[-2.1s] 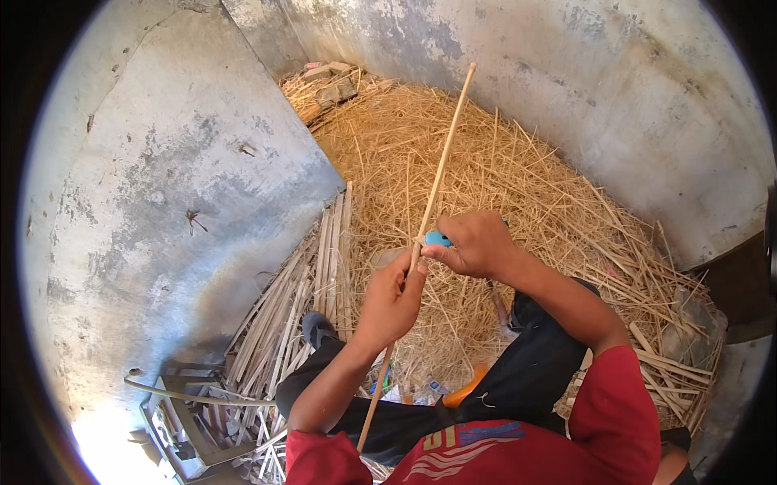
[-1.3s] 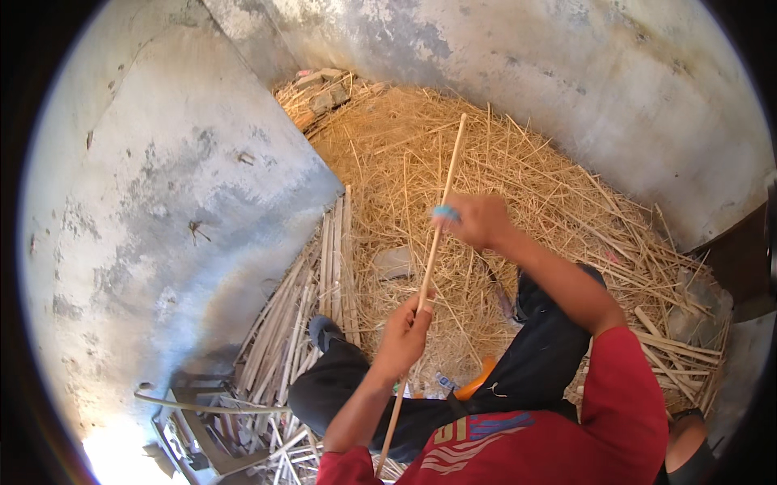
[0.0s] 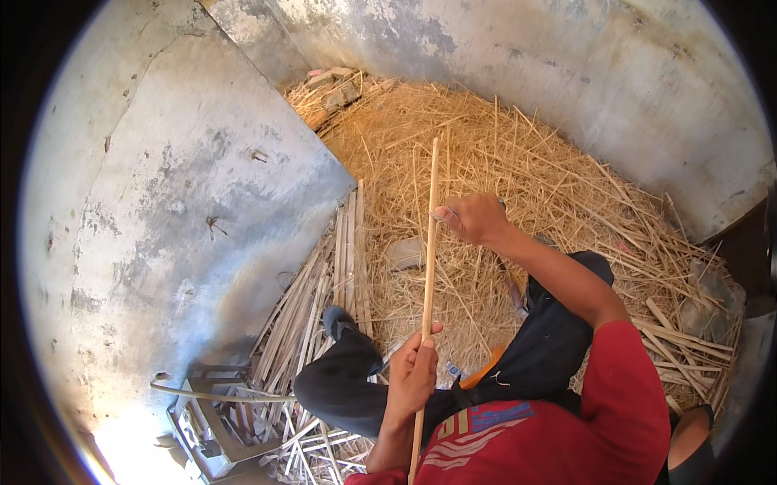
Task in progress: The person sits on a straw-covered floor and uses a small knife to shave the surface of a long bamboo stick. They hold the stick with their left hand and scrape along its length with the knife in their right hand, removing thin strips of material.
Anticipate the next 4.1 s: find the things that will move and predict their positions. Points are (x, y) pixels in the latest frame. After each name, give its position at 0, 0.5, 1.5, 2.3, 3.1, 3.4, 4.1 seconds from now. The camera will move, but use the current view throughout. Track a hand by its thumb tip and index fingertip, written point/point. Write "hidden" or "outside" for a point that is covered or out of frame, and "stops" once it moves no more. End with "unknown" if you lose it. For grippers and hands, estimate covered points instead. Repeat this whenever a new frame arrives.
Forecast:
long bamboo stick: (429, 301) (418, 301) (439, 304) (430, 297) (451, 314) (420, 315) (418, 272)
small blue utility knife: (447, 213) (437, 263) (454, 187) (440, 225) (476, 166) (545, 131) (430, 281)
left hand: (428, 340)/(438, 326) (425, 332)/(428, 316) (440, 357)/(443, 339) (435, 351)/(439, 334) (447, 368)/(454, 351) (415, 392)/(428, 378) (409, 308)/(432, 301)
right hand: (431, 224)/(458, 228) (421, 258)/(447, 257) (448, 194)/(467, 205) (442, 209)/(456, 224) (479, 156)/(490, 169) (531, 118)/(536, 139) (431, 265)/(451, 271)

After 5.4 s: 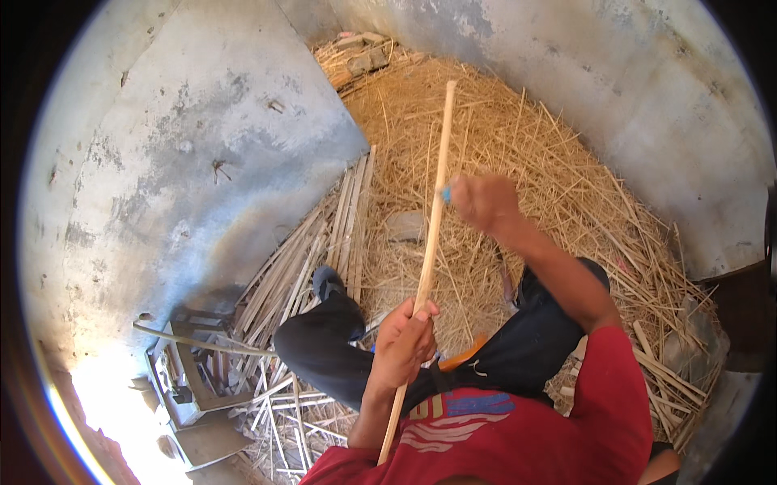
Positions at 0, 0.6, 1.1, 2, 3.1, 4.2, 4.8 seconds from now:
long bamboo stick: (429, 264) (427, 268) (452, 291) (419, 247) (419, 256) (408, 258) (409, 261)
small blue utility knife: (447, 194) (445, 201) (496, 134) (429, 252) (431, 240) (418, 262) (417, 275)
left hand: (423, 309)/(434, 308) (423, 315)/(432, 316) (436, 356)/(442, 360) (406, 293)/(423, 300) (407, 299)/(419, 308) (398, 304)/(409, 311) (412, 301)/(415, 310)
right hand: (452, 188)/(460, 204) (455, 182)/(466, 204) (495, 130)/(504, 154) (435, 236)/(452, 247) (435, 224)/(445, 235) (426, 247)/(444, 255) (426, 258)/(445, 261)

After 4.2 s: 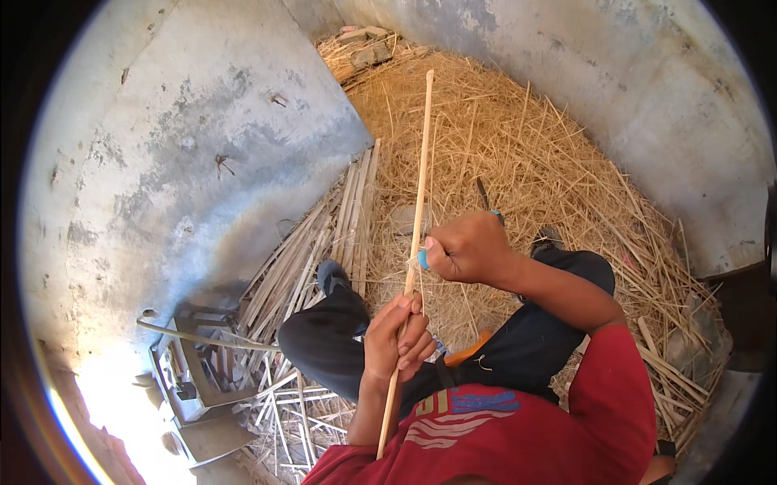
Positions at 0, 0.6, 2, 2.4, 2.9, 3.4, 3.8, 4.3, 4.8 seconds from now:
long bamboo stick: (414, 255) (414, 258) (427, 265) (425, 267) (406, 266) (413, 266) (514, 261) (389, 257) (415, 259)
small blue utility knife: (424, 258) (423, 272) (442, 213) (445, 200) (423, 269) (433, 249) (443, 201) (423, 268) (428, 241)
left hand: (404, 301)/(414, 308) (417, 298)/(421, 307) (422, 306)/(424, 281) (419, 312)/(423, 288) (411, 311)/(414, 288) (410, 307)/(418, 285) (451, 352)/(454, 317) (392, 295)/(396, 271) (415, 299)/(418, 276)
right hand: (432, 244)/(450, 252) (431, 254)/(450, 258) (440, 217)/(454, 229) (443, 204)/(458, 218) (432, 244)/(448, 253) (434, 241)/(449, 249) (447, 205)/(465, 213) (423, 253)/(436, 261) (434, 220)/(449, 230)

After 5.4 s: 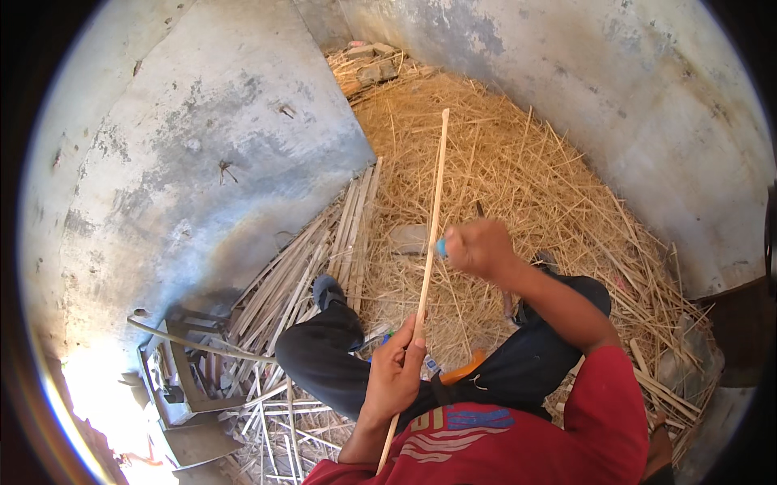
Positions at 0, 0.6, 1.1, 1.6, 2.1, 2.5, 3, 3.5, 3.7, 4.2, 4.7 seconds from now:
long bamboo stick: (425, 285) (412, 269) (419, 261) (419, 261) (448, 286) (452, 300) (372, 300) (354, 270) (362, 245) (410, 236) (406, 237)
small blue utility knife: (442, 247) (435, 262) (426, 272) (430, 254) (481, 167) (497, 156) (497, 205) (451, 289) (440, 236) (439, 233) (427, 234)
left hand: (423, 337)/(424, 312) (415, 314)/(413, 289) (419, 306)/(415, 283) (419, 311)/(414, 287) (435, 360)/(430, 334) (432, 378)/(428, 353) (375, 347)/(368, 328) (361, 289)/(358, 278) (372, 252)/(371, 245) (413, 252)/(419, 251) (410, 261)/(410, 256)
right hand: (456, 216)/(466, 233) (446, 242)/(457, 255) (434, 258)/(448, 265) (440, 233)/(450, 247) (492, 156)/(500, 178) (504, 146)/(512, 162) (502, 203)/(512, 214) (442, 291)/(456, 294) (427, 241)/(445, 245) (423, 248)/(449, 232) (412, 250)/(441, 232)

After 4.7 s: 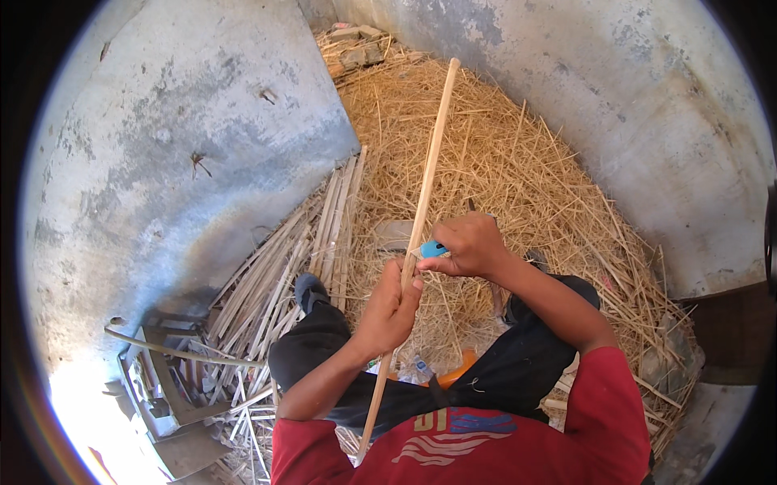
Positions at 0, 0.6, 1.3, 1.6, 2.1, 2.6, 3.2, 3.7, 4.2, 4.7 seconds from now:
long bamboo stick: (412, 252) (406, 259) (411, 275) (408, 270) (409, 268) (393, 269) (422, 291) (501, 322) (444, 280) (449, 270)
small blue utility knife: (435, 249) (430, 248) (438, 239) (435, 247) (433, 249) (419, 231) (450, 185) (528, 157) (456, 298) (464, 261)
left hand: (417, 280)/(416, 273) (415, 284)/(413, 284) (420, 297)/(419, 297) (420, 287)/(417, 288) (420, 291)/(417, 286) (407, 272)/(406, 272) (433, 322)/(432, 315) (460, 403)/(460, 393) (441, 322)/(445, 320) (449, 324)/(449, 328)
right hand: (419, 268)/(449, 245) (413, 268)/(444, 246) (423, 256)/(450, 242) (421, 254)/(451, 238) (417, 265)/(449, 245) (404, 245)/(436, 228) (430, 203)/(458, 202) (520, 156)/(525, 169) (443, 319)/(467, 287) (453, 276)/(479, 253)

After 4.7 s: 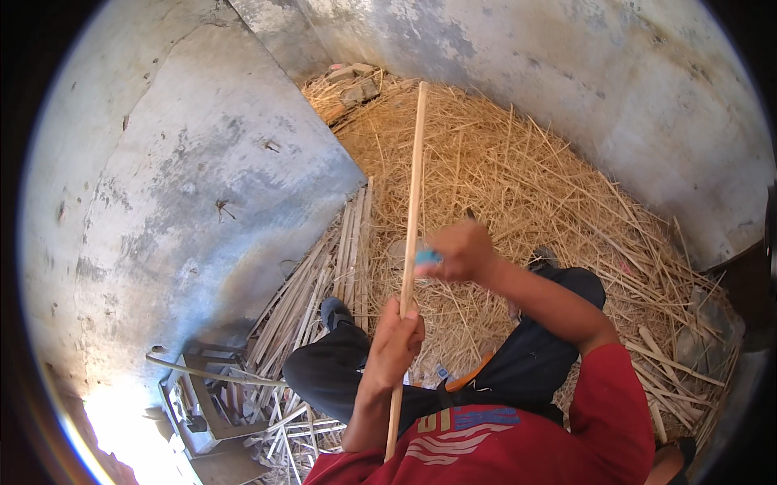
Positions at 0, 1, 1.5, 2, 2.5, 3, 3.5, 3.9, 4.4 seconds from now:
long bamboo stick: (409, 264) (446, 302) (392, 277) (397, 270) (411, 281) (390, 288) (397, 288) (410, 296) (445, 319)
small blue utility knife: (429, 257) (488, 146) (415, 278) (417, 272) (434, 204) (408, 269) (416, 281) (433, 220) (477, 156)
left hand: (415, 310)/(417, 315) (437, 375)/(432, 380) (398, 321)/(402, 326) (412, 327)/(405, 320) (418, 344)/(412, 340) (407, 344)/(400, 342) (416, 351)/(405, 348) (424, 365)/(412, 362) (435, 402)/(423, 400)
right hand: (415, 269)/(445, 249) (463, 165)/(480, 171) (403, 301)/(427, 276) (401, 294)/(435, 265) (409, 245)/(440, 229) (397, 280)/(426, 262) (402, 297)/(434, 273) (415, 232)/(446, 228) (464, 158)/(481, 169)

